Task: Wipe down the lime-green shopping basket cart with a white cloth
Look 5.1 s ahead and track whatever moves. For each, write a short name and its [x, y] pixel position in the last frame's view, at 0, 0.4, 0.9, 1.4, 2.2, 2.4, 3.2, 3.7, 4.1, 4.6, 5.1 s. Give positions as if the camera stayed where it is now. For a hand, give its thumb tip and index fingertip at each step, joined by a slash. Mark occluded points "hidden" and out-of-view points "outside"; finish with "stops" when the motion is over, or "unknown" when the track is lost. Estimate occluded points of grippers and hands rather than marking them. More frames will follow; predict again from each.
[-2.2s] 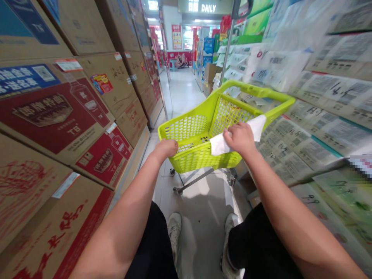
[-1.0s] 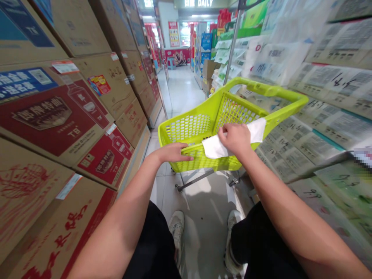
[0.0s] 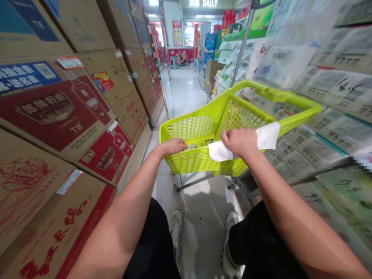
white cloth: [244, 143] [237, 145] [214, 150] [216, 146] [218, 146] [248, 137] [221, 143] [238, 136] [209, 146] [207, 146] [205, 147]
left hand: [186, 147]/[186, 150] [178, 147]/[176, 147] [178, 138]/[180, 140] [184, 137]/[184, 143] [181, 137]/[181, 143] [180, 137]/[180, 143] [184, 138]/[184, 144] [180, 136]/[181, 136] [181, 136]/[182, 140] [184, 138]/[184, 143] [186, 138]/[185, 144]
right hand: [225, 131]/[232, 138] [221, 132]/[228, 139] [197, 148]/[203, 148] [202, 145]/[205, 142] [207, 140]/[211, 141] [230, 127]/[232, 132] [205, 148]/[208, 135] [220, 136]/[224, 123] [202, 151]/[200, 137] [200, 153]/[199, 138] [198, 154]/[196, 140]

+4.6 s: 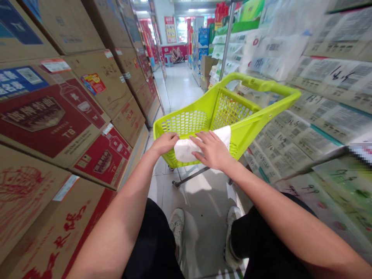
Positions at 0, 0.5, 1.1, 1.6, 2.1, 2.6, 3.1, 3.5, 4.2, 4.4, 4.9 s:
white cloth: [202, 144] [200, 145] [201, 145] [208, 143] [208, 142] [240, 129] [208, 144] [203, 144] [200, 143] [226, 132] [210, 141]
right hand: [195, 151]/[194, 136] [193, 153]/[191, 138] [192, 155]/[192, 139] [201, 146]/[202, 137] [197, 144]/[200, 138] [226, 123]/[228, 123] [203, 139]/[206, 134] [191, 152]/[192, 138] [191, 150]/[193, 139] [217, 128]/[219, 128] [207, 136]/[209, 134]

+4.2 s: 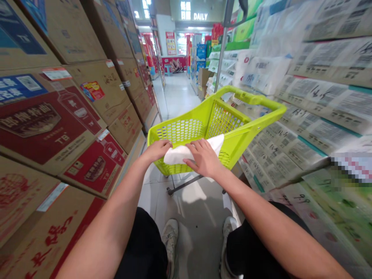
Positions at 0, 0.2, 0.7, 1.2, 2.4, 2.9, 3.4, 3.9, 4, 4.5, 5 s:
white cloth: [194, 152] [220, 141] [204, 149] [203, 149] [236, 142] [236, 142] [235, 142] [228, 146] [235, 142] [229, 144] [225, 145]
left hand: [172, 144]/[172, 150] [171, 144]/[172, 150] [174, 145]/[175, 151] [176, 145]/[177, 151] [190, 151]/[180, 161] [186, 151]/[180, 160] [186, 151]/[184, 160] stops
right hand: [186, 159]/[188, 147] [211, 137]/[213, 137] [202, 145]/[204, 143] [199, 151]/[195, 147] [222, 138]/[223, 139] [222, 137]/[223, 138] [218, 138]/[221, 139] [214, 142]/[216, 139] [217, 140]/[220, 138] [213, 143]/[216, 135] [209, 146]/[211, 140]

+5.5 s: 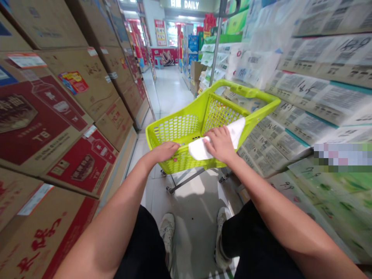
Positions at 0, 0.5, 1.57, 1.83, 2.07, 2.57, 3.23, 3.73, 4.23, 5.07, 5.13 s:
lime-green shopping cart: [203, 128] [203, 127] [204, 129] [205, 129] [202, 130] [186, 133] [175, 131] [174, 129] [180, 128] stops
white cloth: [217, 140] [219, 139] [197, 152] [207, 149] [208, 149] [203, 147] [199, 150] [199, 148] [196, 161] [188, 164] [189, 163]
left hand: [179, 146]/[176, 155] [181, 143]/[181, 148] [184, 147]/[189, 149] [190, 158]/[193, 156] [190, 172]/[195, 169] [190, 159]/[189, 158] [165, 146]/[158, 142] [157, 139]/[147, 129] [167, 144]/[166, 130] [166, 141]/[165, 129] [162, 140]/[163, 128]
right hand: [202, 142]/[202, 136] [209, 139]/[206, 138] [183, 154]/[186, 148] [196, 143]/[199, 145] [194, 147]/[199, 149] [198, 139]/[197, 139] [194, 155]/[194, 148] [187, 164]/[192, 160] [172, 166]/[179, 162] [175, 166]/[181, 164] [179, 165]/[184, 163]

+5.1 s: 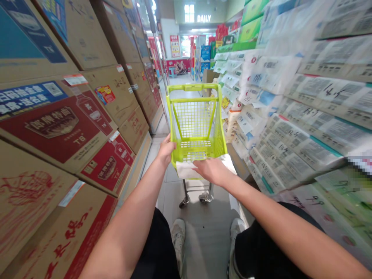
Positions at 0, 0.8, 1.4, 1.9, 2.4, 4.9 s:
white cloth: [203, 168] [206, 169] [204, 176] [201, 169] [205, 172] [228, 155]
left hand: [178, 144]/[178, 133] [178, 146]/[174, 136] [185, 149]/[178, 140] [175, 145]/[172, 135] [175, 149]/[173, 137] [210, 151]/[205, 147]
right hand: [194, 169]/[198, 168] [194, 170]/[197, 168] [185, 176]/[190, 174] [195, 172]/[196, 171] [194, 173]/[193, 173] [221, 153]/[223, 153]

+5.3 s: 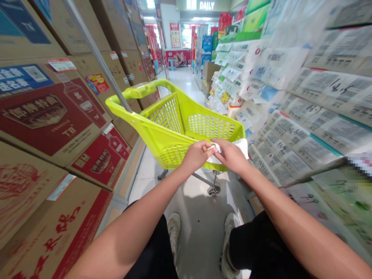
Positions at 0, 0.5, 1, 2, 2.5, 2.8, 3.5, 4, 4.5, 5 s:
lime-green shopping cart: [177, 128] [172, 132] [170, 133] [170, 132] [170, 132] [173, 132] [175, 134] [176, 134] [172, 131] [179, 134]
white cloth: [232, 149] [226, 151] [225, 152] [203, 156] [205, 154] [217, 152] [211, 153] [222, 150] [216, 150] [209, 152]
left hand: [216, 148]/[212, 151] [197, 145]/[196, 144] [187, 137]/[183, 140] [193, 144]/[187, 141] [175, 130]/[173, 132] [177, 133]/[170, 141] [184, 135]/[177, 142] [186, 134]/[181, 142] [180, 133]/[174, 140] [192, 137]/[186, 143]
right hand: [213, 150]/[211, 141] [211, 151]/[216, 149] [201, 149]/[202, 150] [204, 151]/[206, 143] [193, 144]/[202, 147] [213, 139]/[218, 146] [204, 138]/[208, 144] [213, 136]/[217, 144] [211, 137]/[214, 143] [197, 134]/[200, 144]

